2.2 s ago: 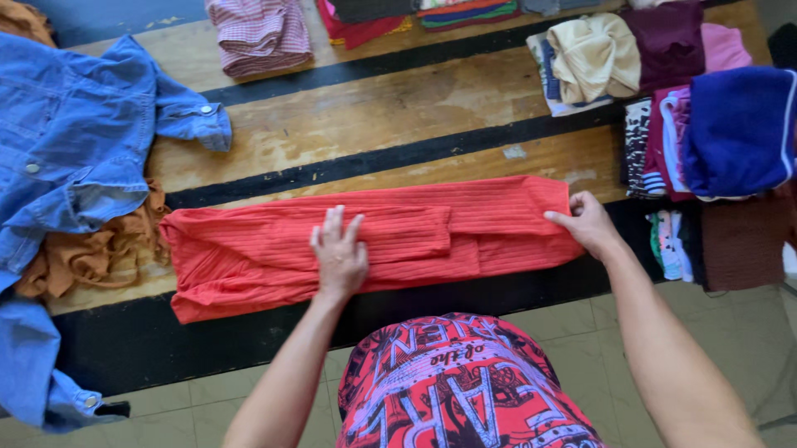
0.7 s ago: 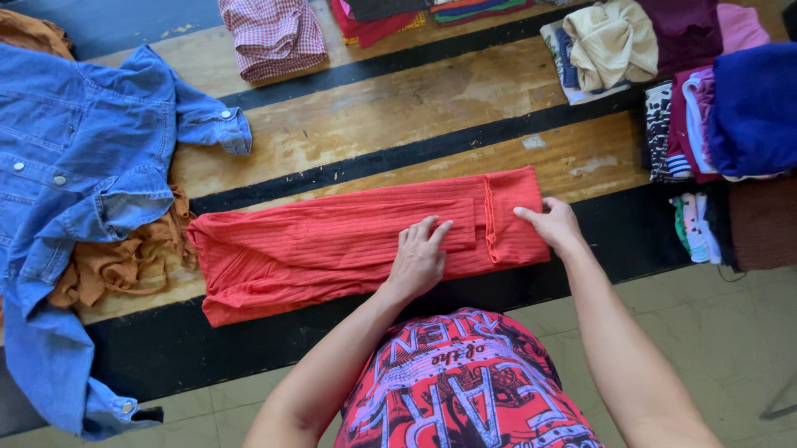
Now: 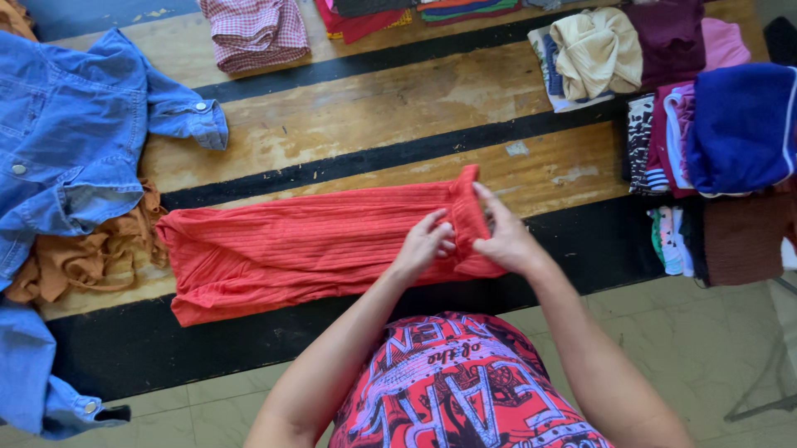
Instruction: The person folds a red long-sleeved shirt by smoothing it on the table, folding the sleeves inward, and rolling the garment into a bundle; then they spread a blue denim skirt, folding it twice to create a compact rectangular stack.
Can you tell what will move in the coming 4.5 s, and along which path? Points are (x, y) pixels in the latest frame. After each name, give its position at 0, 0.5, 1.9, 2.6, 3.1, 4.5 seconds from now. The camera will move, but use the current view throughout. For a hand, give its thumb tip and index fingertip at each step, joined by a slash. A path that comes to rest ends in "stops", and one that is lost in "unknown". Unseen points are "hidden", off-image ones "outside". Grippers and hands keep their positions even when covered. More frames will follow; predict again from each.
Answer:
red ribbed long-sleeved shirt: (330, 246) (334, 248) (410, 162) (403, 174) (403, 144) (414, 204)
left hand: (452, 230)/(448, 210) (426, 250)/(421, 215) (362, 182)/(373, 150) (361, 282)/(386, 254) (365, 218)/(366, 213) (371, 282)/(386, 250)
right hand: (477, 243)/(477, 185) (456, 262)/(453, 217) (442, 292)/(427, 263) (460, 263)/(443, 249) (450, 213)/(454, 216) (462, 264)/(457, 237)

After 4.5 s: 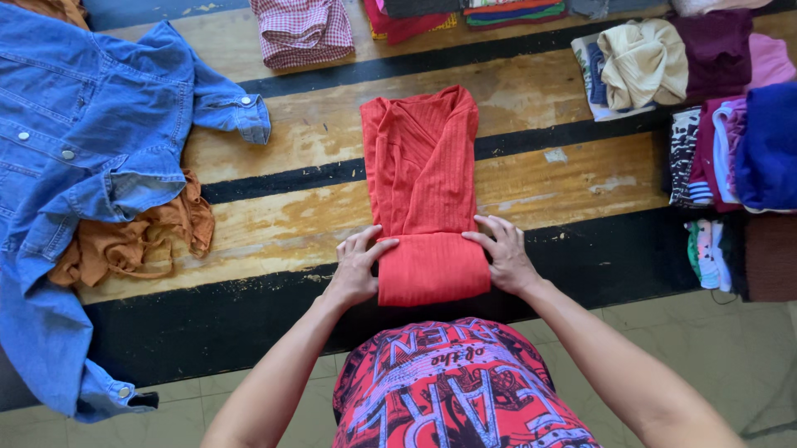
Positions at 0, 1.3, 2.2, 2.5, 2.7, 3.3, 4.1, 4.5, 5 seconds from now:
red ribbed long-sleeved shirt: (423, 199) (428, 231) (431, 221) (428, 220) (432, 228) (422, 201) (419, 197) (418, 200) (417, 205)
left hand: (378, 276)/(394, 244) (402, 192)/(392, 170) (433, 289)/(448, 250) (424, 280)/(442, 246) (421, 273)/(441, 239) (400, 172)/(412, 155) (420, 200)/(414, 168) (417, 211)/(405, 176) (416, 215)/(404, 180)
right hand: (470, 262)/(466, 235) (463, 188)/(475, 193) (433, 219)/(433, 192) (412, 222)/(401, 191) (422, 219)/(414, 204) (459, 189)/(462, 179) (426, 199)/(425, 165) (433, 201)/(440, 165) (432, 206)/(438, 170)

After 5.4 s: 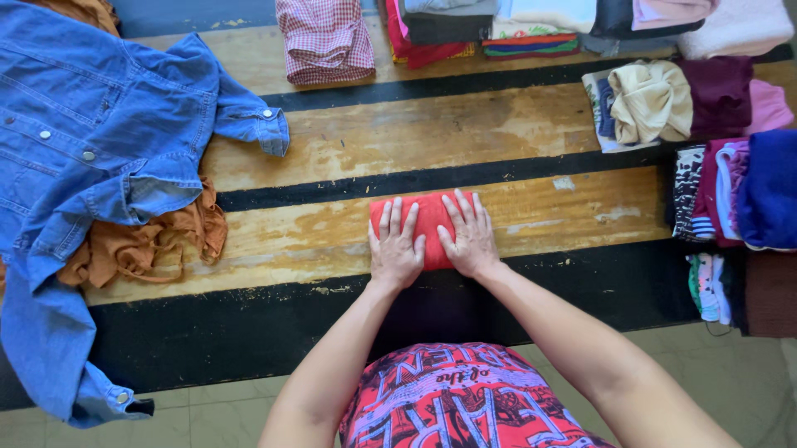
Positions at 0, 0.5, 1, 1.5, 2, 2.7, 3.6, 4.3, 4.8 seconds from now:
red ribbed long-sleeved shirt: (428, 230) (422, 240) (422, 238) (421, 240) (450, 228) (458, 215) (462, 225) (457, 236) (449, 211)
left hand: (424, 239)/(414, 205) (423, 234)/(418, 202) (421, 235)/(418, 200) (422, 234)/(417, 201) (456, 220)/(458, 189) (464, 211)/(469, 176) (455, 205)/(436, 162) (417, 224)/(425, 206) (404, 224)/(407, 220)
right hand: (439, 230)/(446, 196) (424, 229)/(425, 198) (424, 230)/(426, 197) (424, 229)/(426, 199) (460, 217)/(468, 189) (467, 208)/(478, 180) (476, 215)/(518, 198) (488, 253)/(491, 238) (488, 247)/(481, 245)

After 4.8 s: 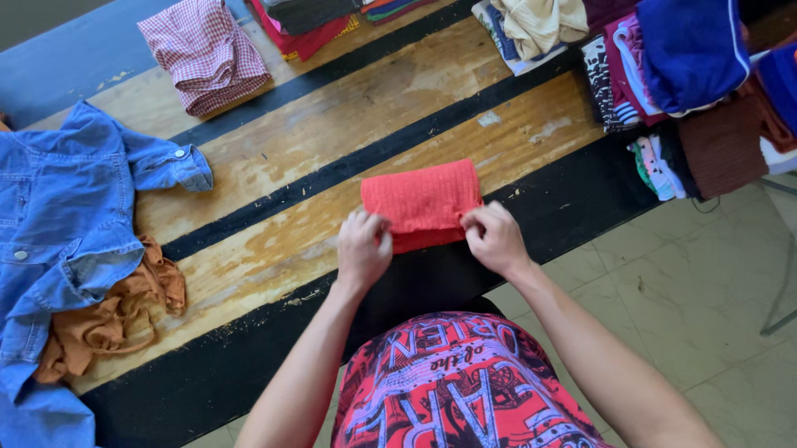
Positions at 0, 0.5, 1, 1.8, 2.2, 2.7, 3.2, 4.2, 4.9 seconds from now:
red ribbed long-sleeved shirt: (423, 204) (426, 228) (420, 239) (424, 249) (455, 254) (655, 136) (674, 65) (735, 12) (735, 12)
blue denim jacket: (56, 228) (56, 228) (56, 228) (56, 228) (56, 228) (56, 228) (56, 228) (56, 228) (32, 206)
left hand: (385, 231)/(386, 227) (421, 249)/(414, 217) (388, 250)/(363, 234) (388, 258)/(400, 244) (441, 263)/(440, 251) (666, 157)/(648, 124) (691, 90)/(641, 64) (413, 208)/(412, 195) (170, 226)/(127, 224)
right hand: (472, 226)/(466, 226) (439, 245)/(443, 209) (435, 271)/(410, 236) (442, 262)/(436, 237) (480, 254)/(470, 237) (749, 145)/(747, 95) (758, 66)/(778, 26) (482, 214)/(484, 185) (408, 233)/(423, 166)

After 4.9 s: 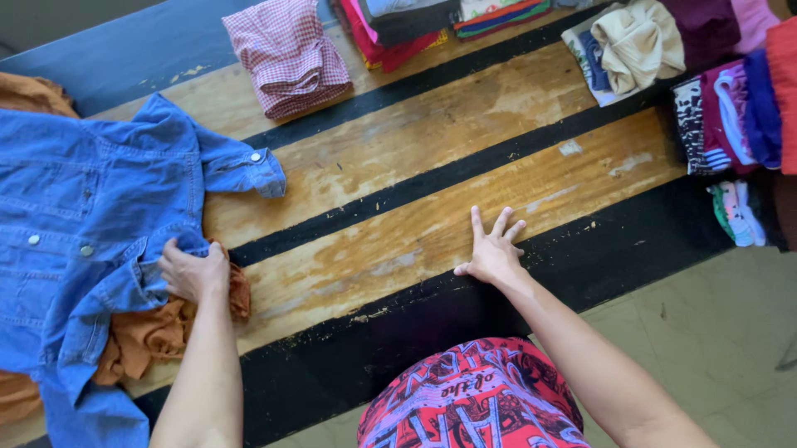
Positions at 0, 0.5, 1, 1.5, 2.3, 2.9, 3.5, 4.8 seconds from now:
blue denim jacket: (87, 224) (114, 198) (493, 271) (621, 286) (662, 300) (547, 222) (490, 180) (494, 170)
left hand: (214, 246)/(173, 241) (81, 245)/(60, 225) (545, 310)/(569, 275) (617, 361)/(630, 340) (546, 312)/(550, 307) (318, 237)/(298, 221) (460, 267)/(443, 247) (361, 264)/(331, 258)
right hand: (456, 275)/(477, 206) (457, 276)/(475, 206) (506, 272)/(509, 246) (580, 205)/(554, 209) outside/(744, 303) (545, 199)/(537, 189) (594, 177)/(648, 157) (605, 214)/(615, 185)

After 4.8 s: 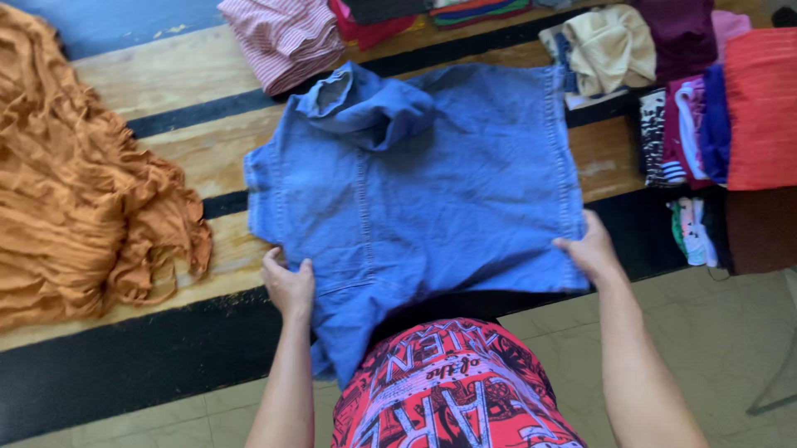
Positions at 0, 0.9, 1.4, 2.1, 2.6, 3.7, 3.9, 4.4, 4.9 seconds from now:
blue denim jacket: (417, 187) (406, 202) (400, 220) (405, 217) (415, 208) (381, 192) (382, 187) (403, 163) (403, 160)
left hand: (306, 260)/(275, 250) (347, 354)/(355, 346) (307, 282)/(311, 285) (176, 8)/outside (330, 163)/(327, 140) (280, 292)/(247, 287) (285, 277)/(256, 268) (313, 275)/(294, 262) (314, 272)/(299, 259)
right hand: (552, 241)/(567, 214) (422, 286)/(423, 270) (423, 290)/(423, 286) (428, 277)/(427, 281) (424, 279)/(433, 287) (498, 245)/(511, 235) (498, 247)/(512, 229) (496, 231)/(512, 201) (496, 230)/(512, 200)

